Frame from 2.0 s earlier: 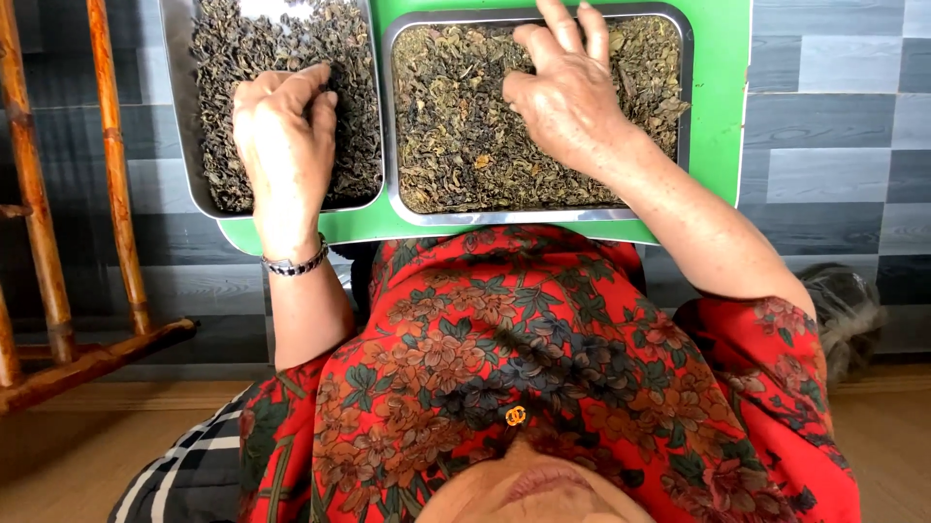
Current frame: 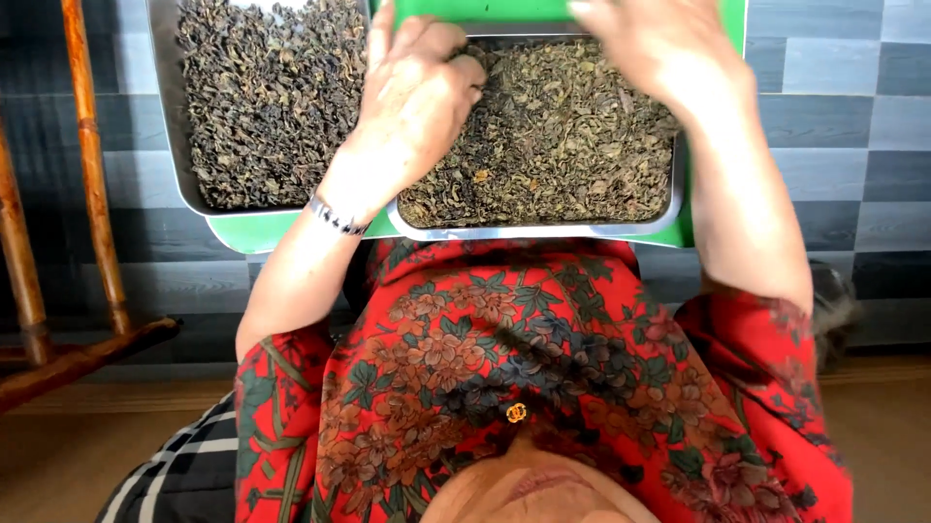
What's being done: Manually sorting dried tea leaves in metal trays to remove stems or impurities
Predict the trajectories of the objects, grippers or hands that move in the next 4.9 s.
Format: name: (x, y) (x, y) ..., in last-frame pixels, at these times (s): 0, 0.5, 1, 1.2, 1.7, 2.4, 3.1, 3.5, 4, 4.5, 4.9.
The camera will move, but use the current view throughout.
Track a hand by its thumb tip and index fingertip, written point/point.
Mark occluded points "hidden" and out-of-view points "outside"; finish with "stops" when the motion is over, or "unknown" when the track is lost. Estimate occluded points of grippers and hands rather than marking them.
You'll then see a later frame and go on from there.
left hand: (473, 97)/(477, 80) (490, 108)/(507, 108) (529, 108)/(528, 111) (522, 114)/(534, 110) (512, 121)/(529, 120) (306, 85)/(301, 89) (326, 90)/(318, 88) (449, 103)/(446, 84) (501, 110)/(503, 105) (497, 86)/(503, 83) (478, 74)/(514, 93)
right hand: outside/(594, 9) (630, 28)/(618, 31) (632, 53)/(635, 29) (579, 100)/(579, 79) (565, 113)/(562, 95) (563, 116)/(555, 98) (554, 110)/(527, 106) (549, 104)/(541, 112) (560, 97)/(562, 97) (573, 99)/(576, 104) (584, 99)/(582, 101)

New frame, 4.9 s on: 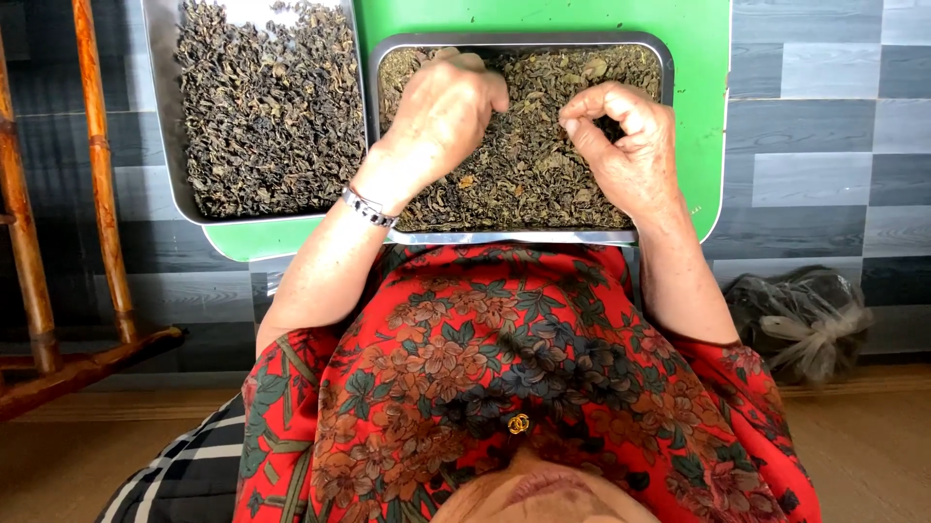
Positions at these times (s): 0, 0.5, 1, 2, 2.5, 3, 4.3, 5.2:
left hand: (468, 93)/(503, 110) (494, 128)/(492, 124) (494, 128)/(502, 132) (260, 129)/(263, 124) (272, 132)/(276, 129) (280, 131)/(282, 129) (495, 164)/(482, 151) (479, 150)/(477, 141)
right hand: (570, 115)/(567, 117) (570, 120)/(563, 119) (554, 120)/(549, 114) (542, 78)/(530, 92) (544, 85)/(524, 81) (513, 137)/(514, 135) (535, 148)/(536, 141) (524, 150)/(528, 152)

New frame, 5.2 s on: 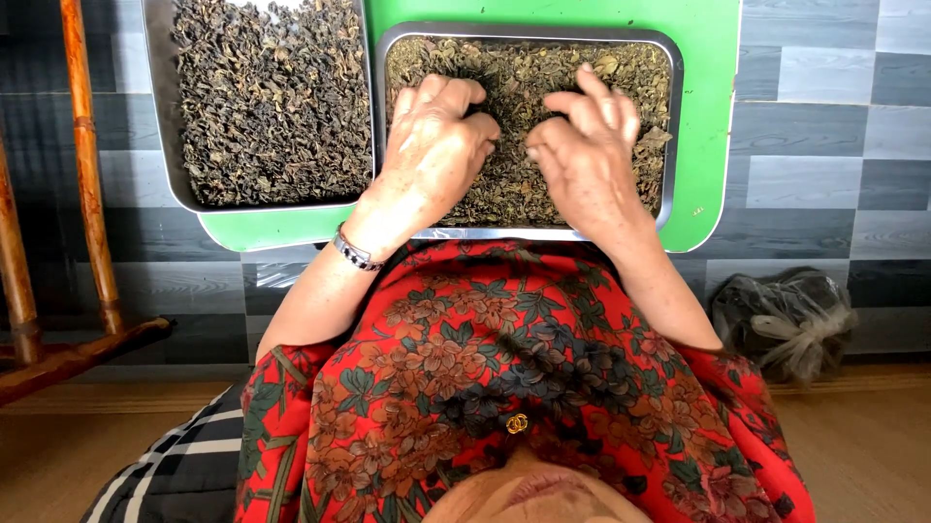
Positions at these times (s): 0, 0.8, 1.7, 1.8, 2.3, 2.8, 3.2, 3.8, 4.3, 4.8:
left hand: (486, 147)/(486, 137) (516, 150)/(516, 147) (479, 132)/(486, 131) (435, 117)/(439, 112) (275, 95)/(269, 96) (449, 90)/(445, 84) (508, 101)/(499, 102) (511, 140)/(509, 107) (497, 95)/(492, 96) (488, 83)/(501, 67)
right hand: (532, 148)/(537, 149) (545, 146)/(548, 143) (544, 149)/(546, 145) (541, 152)/(544, 152) (528, 173)/(527, 179) (558, 135)/(566, 133) (585, 131)/(588, 135) (570, 117)/(574, 118) (385, 82)/(348, 59) (528, 124)/(533, 112)

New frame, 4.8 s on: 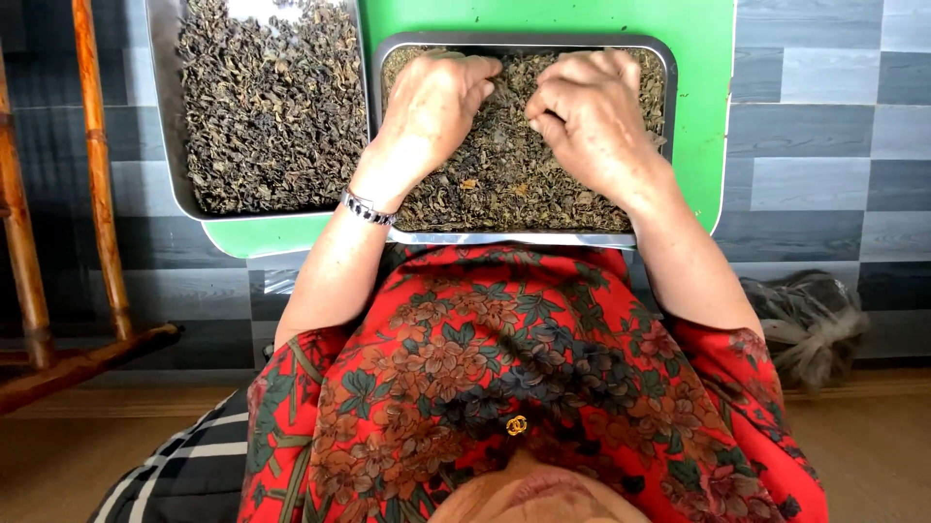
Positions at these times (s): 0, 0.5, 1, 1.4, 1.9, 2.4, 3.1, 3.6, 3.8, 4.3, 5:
left hand: (486, 85)/(499, 69) (464, 75)/(477, 37) (485, 95)/(493, 71) (482, 98)/(488, 73) (490, 122)/(483, 107) (499, 120)/(500, 118) (441, 131)/(451, 125) (268, 146)/(258, 145) (274, 146)/(270, 144) (320, 145)/(320, 140) (326, 144)/(325, 148)
right hand: (526, 125)/(530, 113) (500, 136)/(498, 111) (538, 111)/(532, 111) (546, 112)/(534, 107) (553, 111)/(547, 104) (580, 110)/(579, 101) (530, 108)/(524, 102) (339, 92)/(304, 72) (422, 93)/(426, 97) (325, 102)/(340, 102) (499, 136)/(514, 106)

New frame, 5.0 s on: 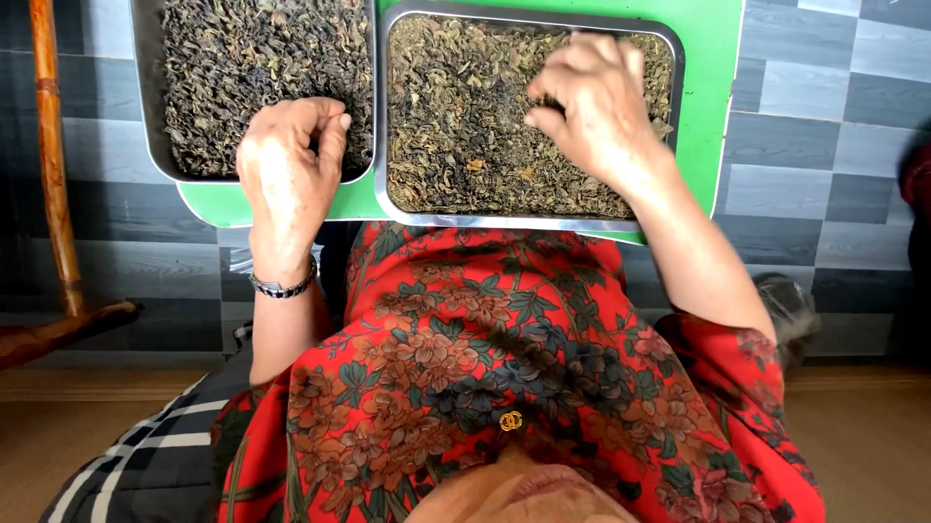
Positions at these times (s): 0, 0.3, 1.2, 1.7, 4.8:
left hand: (338, 117)/(337, 122) (343, 114)/(341, 118) (350, 120)/(346, 120) (368, 99)/(365, 106) unknown
right hand: (518, 126)/(536, 96) (566, 122)/(576, 119) (514, 107)/(506, 84) (551, 88)/(559, 87) (656, 82)/(653, 77)

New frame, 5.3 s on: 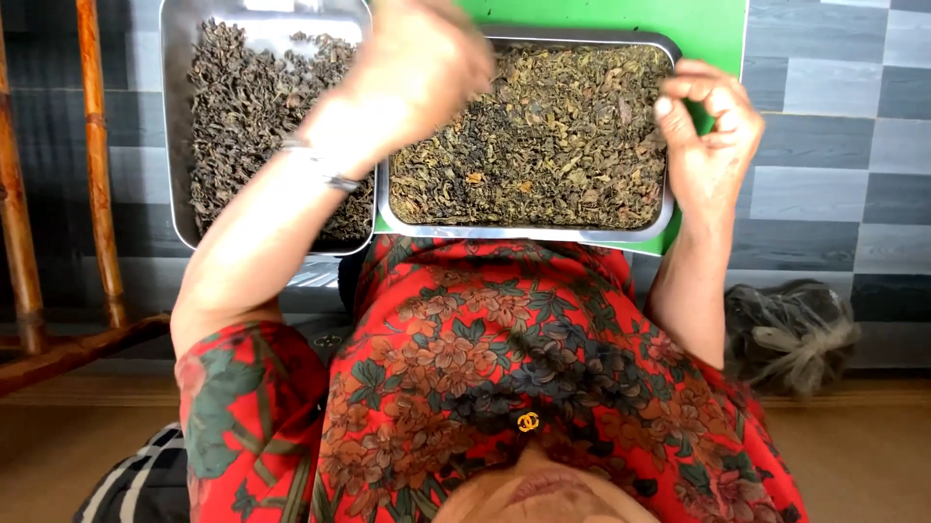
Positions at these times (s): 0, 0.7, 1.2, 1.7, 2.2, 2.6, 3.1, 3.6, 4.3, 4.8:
deep metal tray of dark tea leaves: (271, 122) (271, 122) (271, 122) (271, 122) (271, 122) (271, 122) (233, 113) (251, 103) (246, 94) (249, 101)
shallow metal tray of green tea leaves: (527, 135) (527, 132) (528, 133) (521, 128) (531, 128) (534, 128) (499, 130) (520, 124) stops
small green table: (463, 94) (463, 94) (463, 94) (463, 94) (463, 94) (460, 95) (426, 99) (437, 91) (427, 84) (415, 90)
left hand: (492, 79)/(487, 84) (495, 126)/(494, 119) (475, 132)/(464, 129) (364, 129)/(355, 122) (394, 147)/(386, 142) (407, 142)/(398, 139) (373, 141)/(367, 137) (393, 134)/(385, 132) (386, 128)/(382, 126) (386, 130)/(381, 130)
right hand: (657, 93)/(665, 88) (644, 108)/(651, 101) (636, 112)/(645, 107) (658, 106)/(677, 77) (672, 106)/(703, 82) (711, 115)/(701, 112) (669, 125)/(672, 100) (678, 123)/(682, 96) (683, 117)/(690, 90) (681, 117)/(688, 91)

